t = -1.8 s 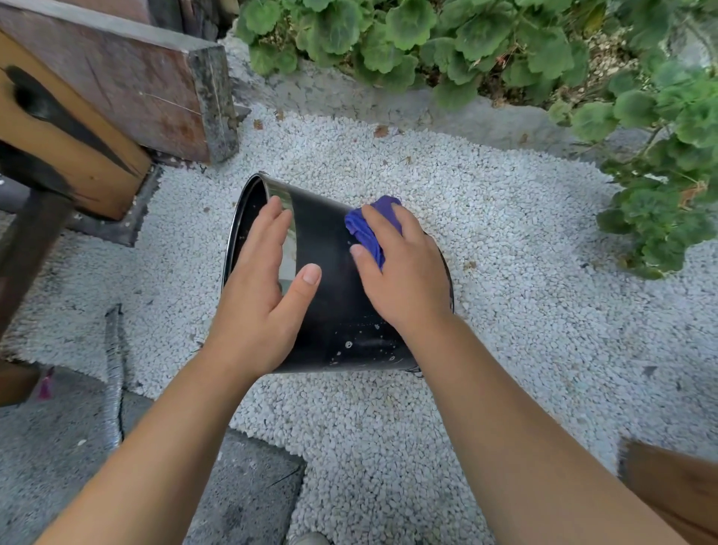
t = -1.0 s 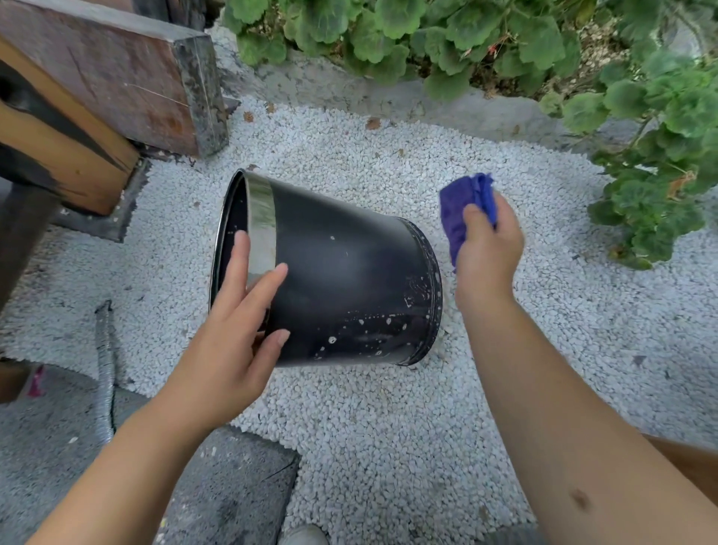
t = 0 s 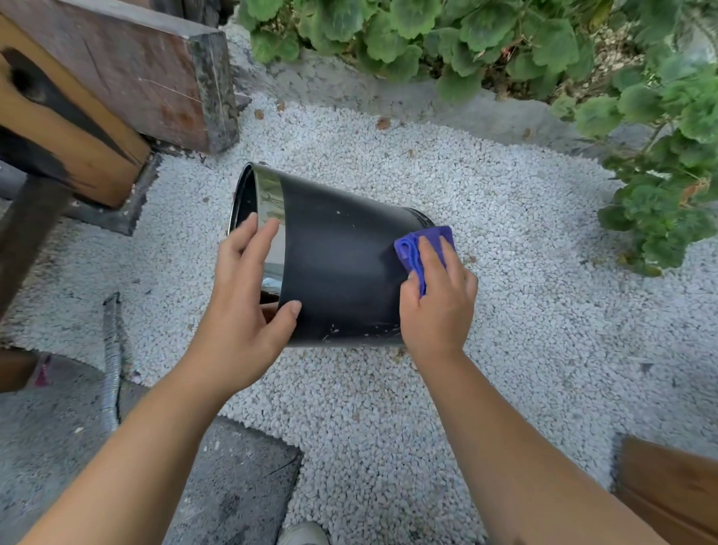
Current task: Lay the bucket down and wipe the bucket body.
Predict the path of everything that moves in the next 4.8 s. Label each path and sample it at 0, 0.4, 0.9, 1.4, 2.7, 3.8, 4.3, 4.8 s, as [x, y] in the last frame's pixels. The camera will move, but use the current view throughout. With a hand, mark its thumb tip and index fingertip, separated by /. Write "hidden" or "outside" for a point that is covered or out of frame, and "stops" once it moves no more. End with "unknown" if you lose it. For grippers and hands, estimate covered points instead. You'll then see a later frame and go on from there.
black bucket with chrome rim: [334, 261] [329, 259] [336, 264] [345, 251] [340, 252] [344, 246] stops
blue-purple towel: [423, 252] [352, 170] [429, 230] [443, 202] [434, 211] [417, 205] [458, 205] [382, 198]
left hand: [301, 295]/[283, 220] [314, 304]/[275, 221] [306, 313]/[273, 264] [324, 303]/[295, 228] [284, 253]/[263, 178] [291, 244]/[274, 177] [305, 239]/[287, 173] [293, 243]/[252, 178]
right hand: [415, 276]/[420, 244] [349, 201]/[347, 148] [422, 253]/[423, 218] [448, 214]/[456, 182] [427, 232]/[436, 199] [412, 241]/[408, 200] [447, 230]/[457, 193] [380, 236]/[375, 193]

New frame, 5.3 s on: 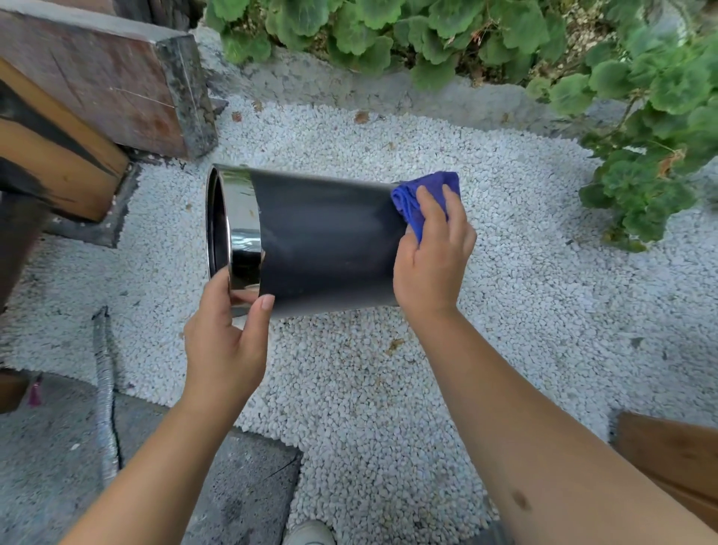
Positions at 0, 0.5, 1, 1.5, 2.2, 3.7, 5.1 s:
black bucket with chrome rim: [320, 240] [312, 246] [311, 245] [310, 245] [309, 244] [305, 266] [316, 255]
blue-purple towel: [425, 200] [420, 161] [351, 179] [416, 186] [364, 184] [403, 209] [426, 250]
left hand: [265, 295]/[250, 274] [259, 246]/[257, 208] [238, 233]/[201, 176] unknown
right hand: [413, 233]/[418, 193] [417, 183]/[438, 137] [352, 218]/[350, 170] [409, 210]/[415, 170] [367, 219]/[362, 175] [411, 243]/[400, 207] [417, 251]/[417, 219]

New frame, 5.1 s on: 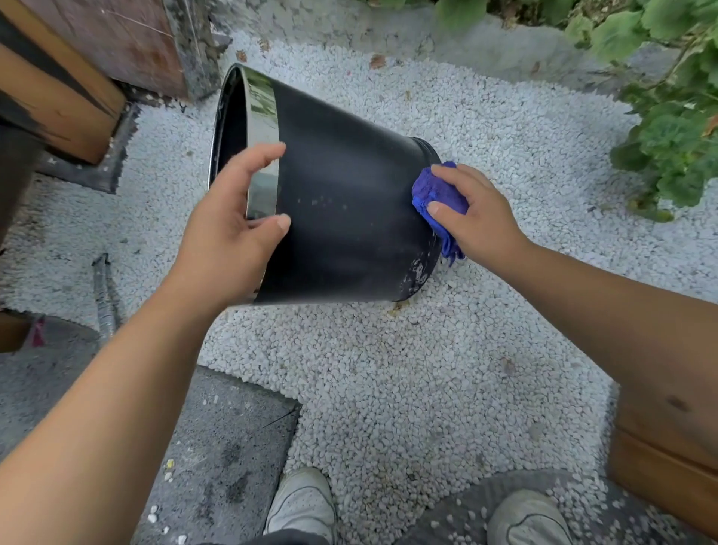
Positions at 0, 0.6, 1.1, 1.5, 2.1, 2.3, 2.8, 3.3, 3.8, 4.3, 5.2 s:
black bucket with chrome rim: [323, 197] [312, 194] [306, 188] [299, 185] [305, 183] [303, 181] [301, 177] [302, 172] [300, 168] [302, 158] [311, 157]
blue-purple towel: [440, 206] [427, 219] [430, 221] [419, 216] [409, 245] [407, 243] [418, 220] [425, 205] [420, 219] [410, 225] [435, 186]
left hand: [283, 216]/[288, 145] [265, 263]/[274, 221] [238, 177]/[224, 109] [254, 218]/[204, 122] [257, 206]/[205, 100] [241, 198]/[188, 125] [227, 206]/[212, 102] [263, 199]/[227, 74] [269, 187]/[232, 61] [277, 158]/[244, 42] [268, 127]/[221, 65]
right hand: [431, 206]/[433, 171] [416, 219]/[419, 184] [419, 203]/[424, 179] [408, 198]/[410, 173] [402, 244]/[401, 205] [399, 241]/[400, 203] [409, 211]/[411, 174] [413, 192]/[414, 163] [411, 208]/[407, 170] [401, 219]/[406, 177] [422, 174]/[424, 135]

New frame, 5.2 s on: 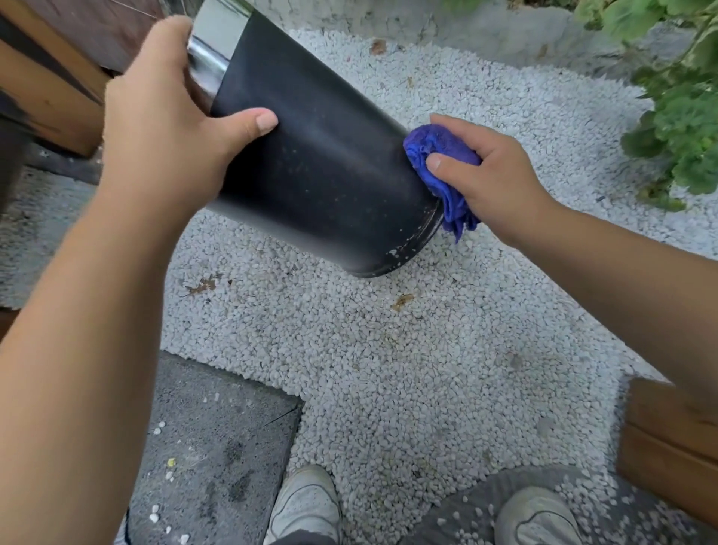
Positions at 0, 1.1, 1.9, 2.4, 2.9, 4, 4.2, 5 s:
black bucket with chrome rim: [312, 144] [316, 132] [317, 155] [328, 150] [315, 161] [309, 190] [293, 188] [306, 168]
blue-purple towel: [442, 174] [419, 188] [437, 191] [419, 217] [430, 208] [409, 248] [405, 239] [415, 226]
left hand: [266, 111]/[215, 45] [261, 126]/[215, 51] [272, 126]/[218, 18] [284, 115]/outside [260, 154]/[219, 117] [256, 210]/[259, 115] [219, 273]/[192, 148] [253, 192]/[241, 60]
right hand: [429, 162]/[429, 121] [417, 207]/[425, 151] [429, 187]/[436, 145] [412, 222]/[427, 180] [423, 204]/[435, 166] [401, 243]/[413, 205] [398, 238]/[409, 198] [408, 224]/[419, 184]

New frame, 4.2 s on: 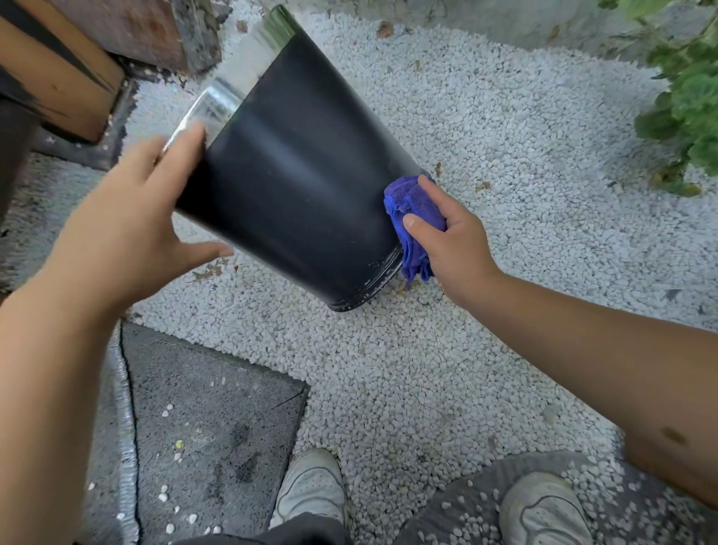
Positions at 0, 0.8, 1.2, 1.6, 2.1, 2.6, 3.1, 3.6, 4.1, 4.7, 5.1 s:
black bucket with chrome rim: [301, 166] [314, 146] [322, 155] [308, 160] [314, 158] [328, 153] [316, 151] [313, 147] [302, 138] [320, 152] [338, 154]
blue-purple towel: [413, 221] [423, 207] [433, 219] [423, 212] [408, 240] [456, 175] [444, 185] [413, 207] [417, 191] [445, 157] [450, 175]
left hand: [227, 253]/[200, 124] [261, 170]/[249, 32] [264, 179]/[219, 62] [247, 223]/[193, 105] [250, 218]/[194, 103] [297, 171]/[271, 58] [284, 188]/[254, 50] [288, 177]/[254, 41] [260, 169]/[190, 83] [276, 107]/[222, 77] [306, 88]/[260, 59]
right hand: [406, 219]/[417, 179] [416, 204]/[428, 164] [421, 220]/[433, 175] [415, 213]/[423, 166] [398, 265]/[412, 204] [447, 182]/[447, 136] [439, 190]/[434, 137] [414, 233]/[415, 166] [419, 224]/[416, 159] [440, 169]/[443, 109] [441, 193]/[458, 131]

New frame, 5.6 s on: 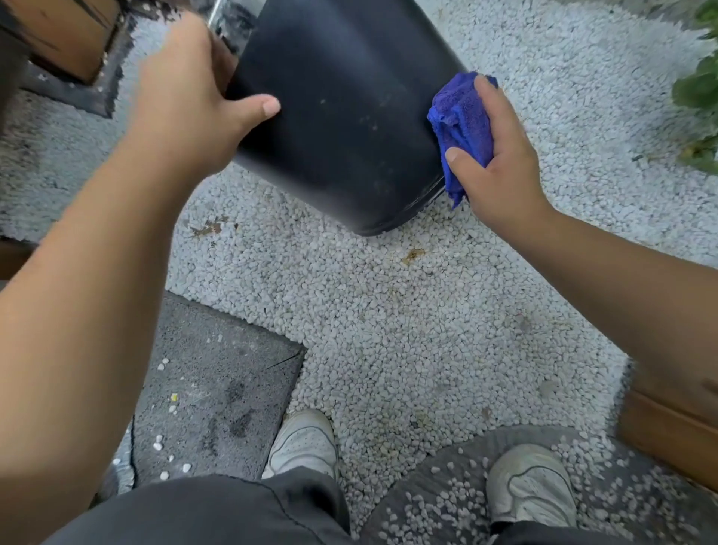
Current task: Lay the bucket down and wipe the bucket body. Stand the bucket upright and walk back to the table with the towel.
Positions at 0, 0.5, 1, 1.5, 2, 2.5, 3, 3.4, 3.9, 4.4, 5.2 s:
black bucket with chrome rim: [337, 103] [361, 104] [359, 106] [361, 103] [364, 104] [381, 97] [382, 46] [375, 48] [369, 42] outside outside
blue-purple towel: [462, 131] [447, 164] [401, 219] [355, 276] [363, 260] [395, 286] [579, 65] [523, 83] [520, 67] outside [482, 24]
left hand: [273, 94]/[220, 68] [304, 69]/[261, 60] [302, 73]/[259, 75] [299, 70]/[255, 62] [307, 73]/[265, 65] [330, 82]/[287, 61] [369, 114]/[349, 95] [286, 23]/outside [257, 87]/[271, 86] outside [361, 15]/[362, 33]
right hand: [452, 149]/[478, 81] [433, 192]/[469, 132] [398, 256]/[400, 205] [362, 293]/[357, 245] [369, 282]/[368, 234] [398, 302]/[389, 247] [571, 67]/[588, 17] outside/[502, 63] [503, 33]/[497, 39] outside [489, 48]/outside

